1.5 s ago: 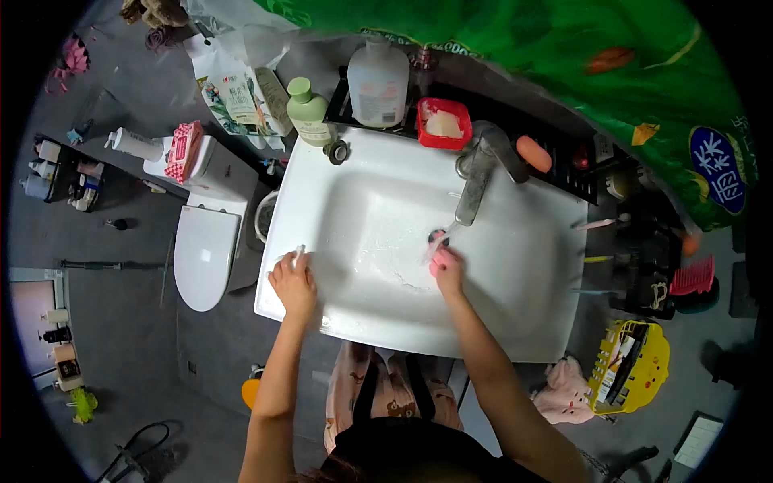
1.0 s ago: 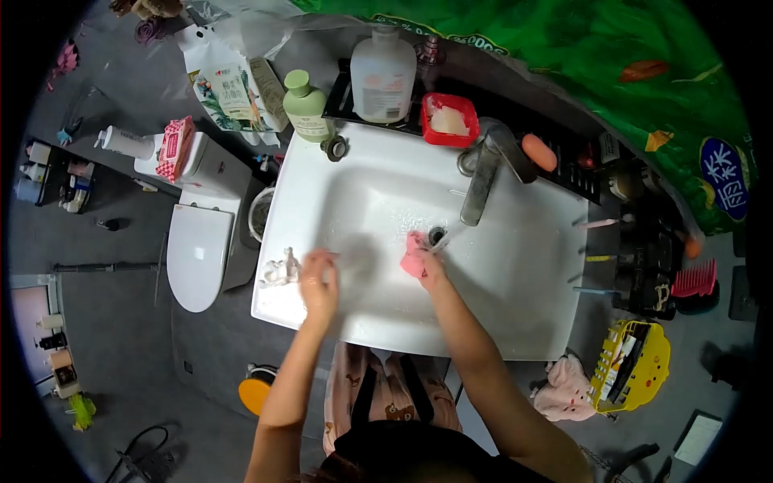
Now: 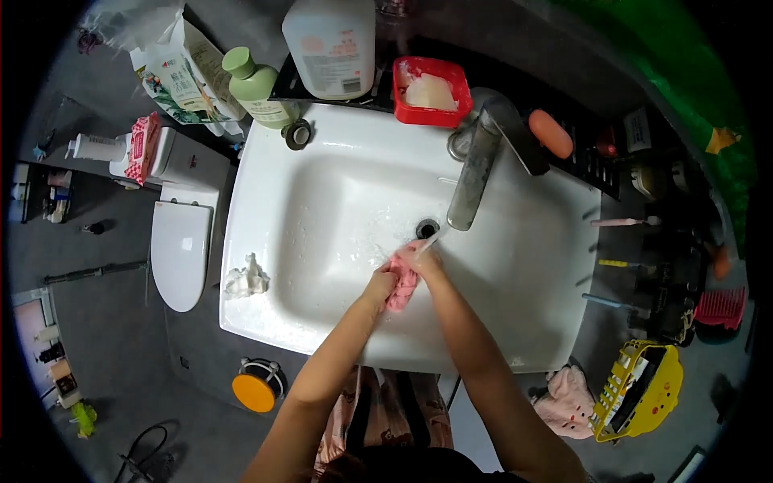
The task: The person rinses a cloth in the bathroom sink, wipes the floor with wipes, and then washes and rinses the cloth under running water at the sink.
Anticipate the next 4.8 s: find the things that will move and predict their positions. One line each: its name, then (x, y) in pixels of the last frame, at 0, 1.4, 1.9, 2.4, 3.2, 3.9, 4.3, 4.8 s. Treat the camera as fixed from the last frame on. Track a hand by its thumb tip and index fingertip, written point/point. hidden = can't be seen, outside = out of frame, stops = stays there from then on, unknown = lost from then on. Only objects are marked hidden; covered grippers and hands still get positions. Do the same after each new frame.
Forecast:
pink cloth: (402, 280) (397, 262) (410, 248) (421, 261) (419, 264) (406, 269) (414, 266) (414, 266)
left hand: (398, 272)/(406, 265) (383, 252)/(396, 259) (414, 251)/(411, 256) (392, 230)/(397, 250) (409, 241)/(420, 248) (391, 267)/(398, 262) (343, 281)/(344, 270) (258, 298)/(242, 290)
right hand: (399, 249)/(409, 251) (459, 238)/(457, 237) (420, 244)/(411, 242) (459, 256)/(453, 264) (427, 249)/(420, 241) (431, 252)/(429, 234) (491, 206)/(525, 175) (316, 327)/(306, 312)

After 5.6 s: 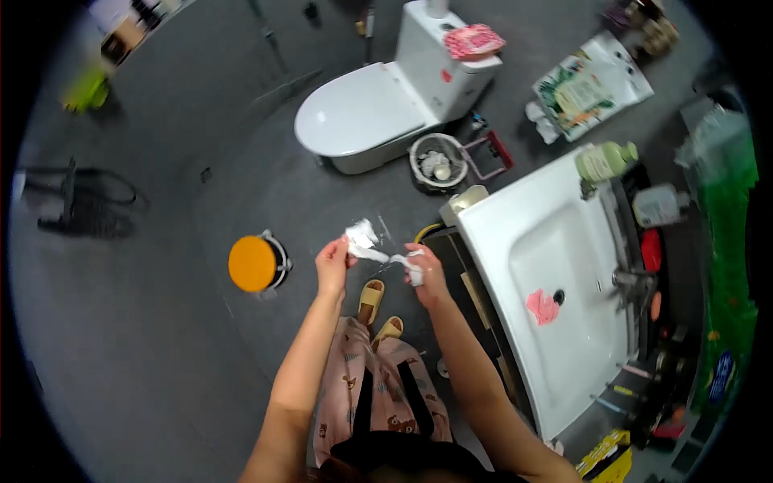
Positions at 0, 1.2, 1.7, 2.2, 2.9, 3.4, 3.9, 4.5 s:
white wipe: (362, 239) (325, 287) (345, 317) (371, 305) (386, 298) (381, 304) (412, 318) (426, 341)
white wipe: (412, 270) (324, 306) (356, 339) hidden hidden (387, 349) (404, 355) (411, 365)
left hand: (344, 240)/(351, 242) (319, 285)/(323, 283) (336, 312)/(338, 300) (355, 295)/(359, 294) (360, 303)/(369, 304) (379, 326)/(388, 321) (410, 327)/(419, 321) (424, 349)/(433, 349)
right hand: (411, 260)/(408, 249) (319, 289)/(320, 292) (355, 324)/(353, 324) (384, 314)/(383, 311) (393, 323)/(394, 315) (385, 348)/(389, 341) (405, 351)/(410, 348) (417, 361)/(421, 359)

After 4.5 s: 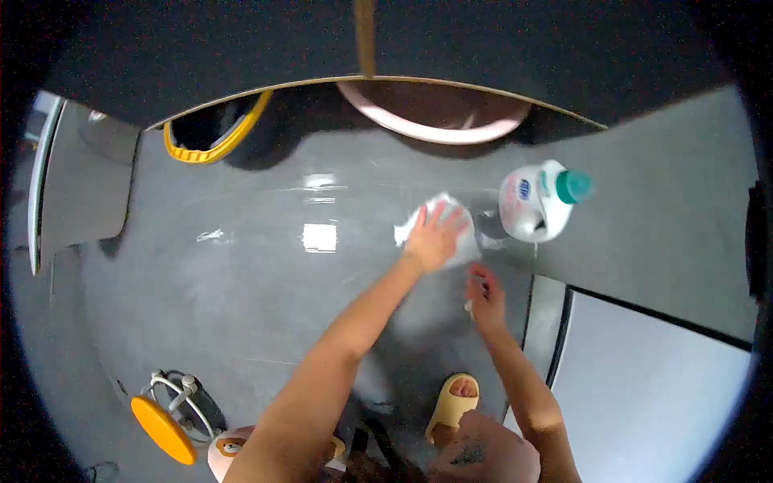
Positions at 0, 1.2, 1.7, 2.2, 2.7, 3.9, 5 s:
white wipe: (440, 229) (270, 304) (397, 341) (182, 326) (208, 327) (218, 300) (152, 334)
white wipe: (470, 304) (363, 319) (388, 331) (345, 332) (318, 332) (201, 283) (164, 299)
left hand: (454, 246)/(465, 224) (278, 314)/(266, 290) (412, 381)/(421, 365) (208, 325)/(195, 312) (225, 341)/(219, 323) (231, 319)/(230, 303) (157, 323)/(146, 322)
right hand: (468, 283)/(472, 268) (349, 307)/(351, 298) (385, 323)/(386, 313) (330, 307)/(332, 298) (302, 310)/(304, 302) (191, 270)/(197, 264) (159, 302)/(161, 299)

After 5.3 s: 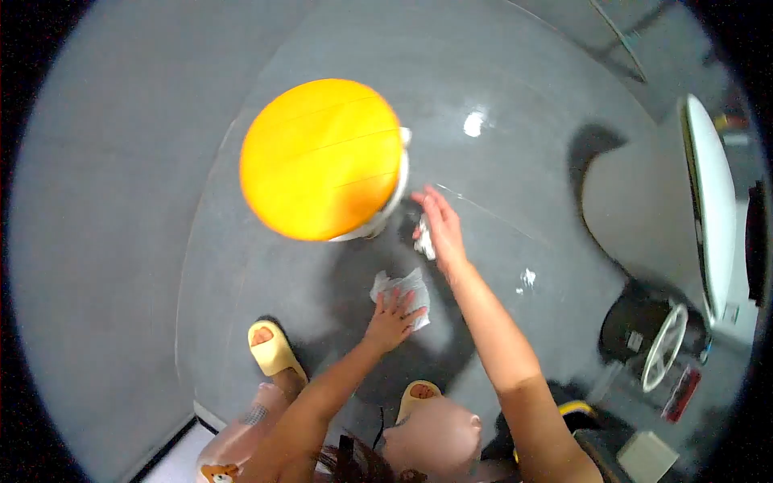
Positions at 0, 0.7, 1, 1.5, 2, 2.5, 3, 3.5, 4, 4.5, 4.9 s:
white wipe: (401, 296) (331, 324) (312, 354) (267, 298) (216, 342) (273, 372) (243, 409) (229, 392) (208, 400) (227, 377) (260, 390)
white wipe: (424, 239) (308, 260) (350, 250) (366, 306) (349, 274) (307, 313) (273, 385) (279, 380) (302, 371) (302, 365) (305, 365)
orange rolling stool: (321, 159) (245, 195) (281, 182) (278, 185) (274, 190) (252, 257) (210, 347) (207, 350) (205, 356) stops
left hand: (412, 330)/(424, 309) (362, 347)/(350, 319) (330, 356)/(300, 350) (292, 287)/(269, 279) (225, 334)/(209, 333) (278, 375)/(270, 368) (246, 403)/(242, 406) (243, 393)/(230, 390) (213, 403)/(208, 400) (228, 383)/(224, 376) (267, 400)/(262, 393)
right hand: (427, 199)/(426, 190) (275, 225)/(283, 215) (314, 221)/(321, 207) (344, 283)/(350, 272) (319, 266)/(326, 238) (292, 313)/(287, 303) (253, 380)/(252, 373) (270, 385)/(259, 372) (291, 374)/(278, 356) (293, 370)/(281, 353) (298, 368)/(282, 355)

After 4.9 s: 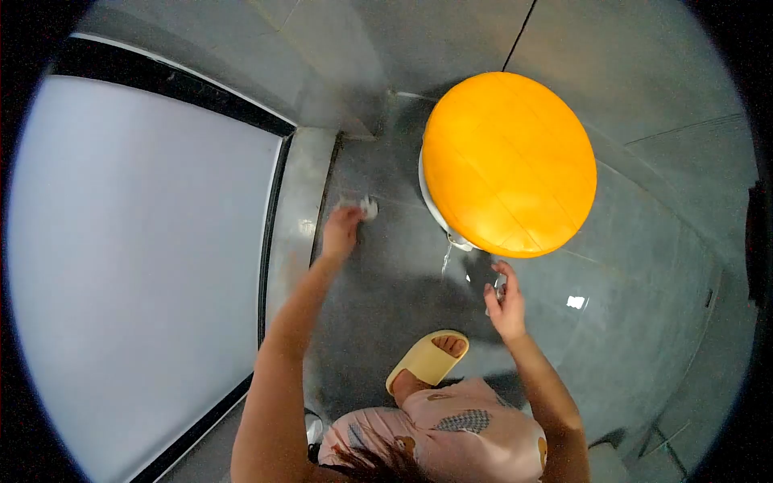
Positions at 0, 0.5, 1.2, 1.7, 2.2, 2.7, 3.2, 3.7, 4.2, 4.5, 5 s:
white wipe: (364, 209) (339, 170) (427, 277) (363, 295) (383, 273) (518, 292) (595, 324) (565, 327) (573, 320) (617, 349) (620, 382)
white wipe: (496, 292) (500, 322) (504, 330) (501, 334) (504, 327) (535, 334) (563, 367) (606, 329) (637, 352) (618, 364) (622, 388)
left hand: (353, 223)/(362, 215) (333, 185)/(338, 173) (416, 293)/(421, 278) (376, 309)/(369, 291) (382, 283)/(381, 268) (505, 294)/(517, 284) (587, 336)/(598, 322) (571, 320)/(574, 315) (582, 313)/(580, 306) (624, 346)/(622, 340) (626, 381)/(623, 377)
right hand: (492, 286)/(503, 263) (497, 312)/(511, 290) (510, 316)/(521, 298) (507, 319)/(519, 303) (511, 313)/(522, 297) (549, 323)/(558, 315) (580, 358)/(585, 352) (584, 343)/(591, 332) (625, 355)/(637, 351) (596, 373)/(613, 363) (613, 390)/(615, 388)

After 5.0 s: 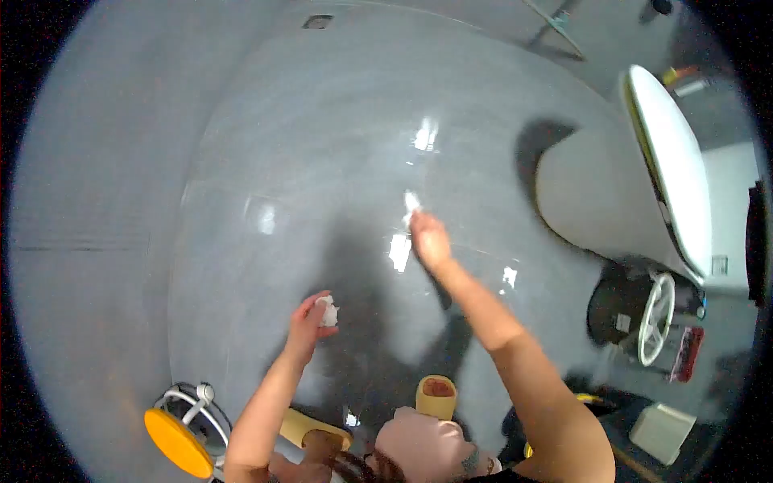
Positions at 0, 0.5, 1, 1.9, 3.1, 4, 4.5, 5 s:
white wipe: (326, 312) (423, 303) (372, 295) (470, 290) hidden (516, 298) (381, 286) (329, 286)
white wipe: (412, 208) (482, 287) (480, 213) (532, 303) hidden (521, 310) (449, 311) (365, 338)
left hand: (322, 304)/(329, 295) (422, 293)/(427, 287) (366, 284)/(371, 277) (472, 279)/(475, 274) (575, 297)/(567, 315) (517, 296)/(519, 299) (372, 276)/(374, 276) (308, 282)/(312, 285)
right hand: (415, 226)/(416, 217) (482, 295)/(485, 291) (469, 217)/(483, 210) (531, 305)/(531, 304) (543, 327)/(542, 321) (514, 307)/(512, 302) (463, 290)/(457, 276) (344, 281)/(346, 286)

